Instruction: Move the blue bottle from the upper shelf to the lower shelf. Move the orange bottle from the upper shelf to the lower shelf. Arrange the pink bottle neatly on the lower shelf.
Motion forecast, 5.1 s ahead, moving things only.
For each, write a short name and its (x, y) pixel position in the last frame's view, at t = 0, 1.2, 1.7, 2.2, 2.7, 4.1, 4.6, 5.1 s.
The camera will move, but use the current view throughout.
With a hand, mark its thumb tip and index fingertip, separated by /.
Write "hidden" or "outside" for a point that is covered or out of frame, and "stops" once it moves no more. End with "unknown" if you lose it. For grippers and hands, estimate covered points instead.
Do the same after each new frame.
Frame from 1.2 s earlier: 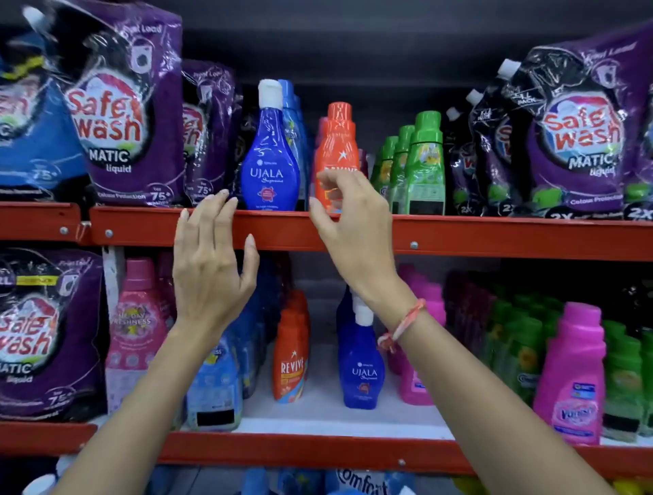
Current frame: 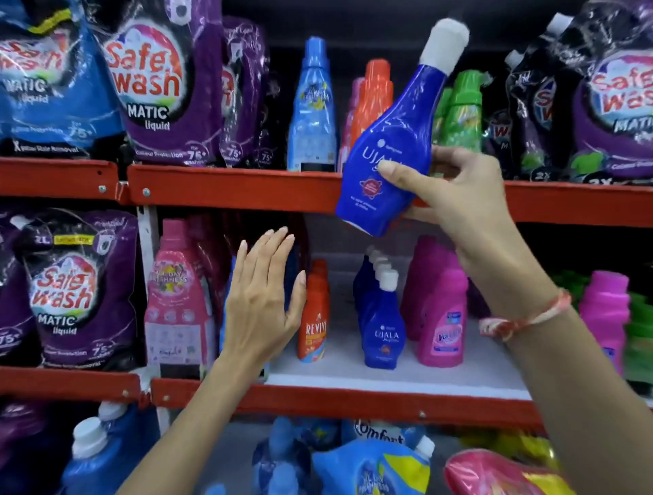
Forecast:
dark blue Ujala bottle with white cap: (396, 143) (390, 342) stops
orange Revive bottle: (373, 107) (373, 107) (373, 107) (374, 123) (427, 89) (324, 340) stops
pink Vanish bottle: (602, 327) (602, 327) (602, 327) (602, 327) (602, 327) (602, 327) (602, 327) (615, 343)
left hand: (297, 270)/(287, 236) (309, 382)/(302, 366) (311, 380)/(304, 383) (311, 374)/(304, 383) (310, 375)/(303, 380) (303, 375)/(295, 373) (301, 378)/(293, 376) (303, 378)/(292, 385)
right hand: (379, 167)/(404, 157) (381, 360)/(404, 345) (412, 186)/(424, 166) (359, 145)/(372, 145) (403, 108)/(422, 108) (306, 357)/(336, 337) (458, 354)/(465, 345) (551, 360)/(623, 364)

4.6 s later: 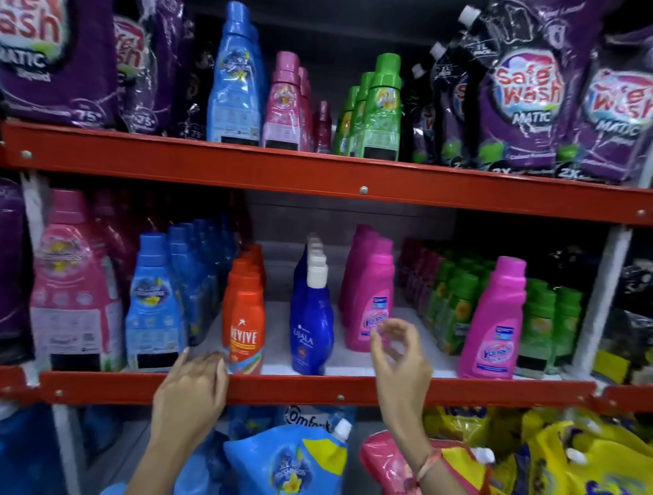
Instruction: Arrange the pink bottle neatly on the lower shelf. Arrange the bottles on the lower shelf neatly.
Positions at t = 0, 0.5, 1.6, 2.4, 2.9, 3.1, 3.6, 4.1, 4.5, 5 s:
pink Vanish bottle: (496, 322) (503, 318) (386, 311) stops
left hand: (220, 364)/(215, 363) (222, 364)/(213, 373) (223, 365)/(212, 378) (211, 311)/(241, 336) (187, 317)/(222, 328) (189, 316)/(221, 329) (249, 307)/(268, 294) (275, 312)/(292, 326) (278, 311)/(298, 313) (375, 318)/(388, 333)
right hand: (374, 334)/(381, 325) (463, 339)/(522, 341) (359, 333)/(397, 314) (261, 311)/(242, 332) (261, 311)/(247, 330) (256, 308)/(234, 333) (311, 326)/(314, 308) (337, 312)/(318, 319) (358, 312)/(342, 310) (410, 310)/(380, 327)

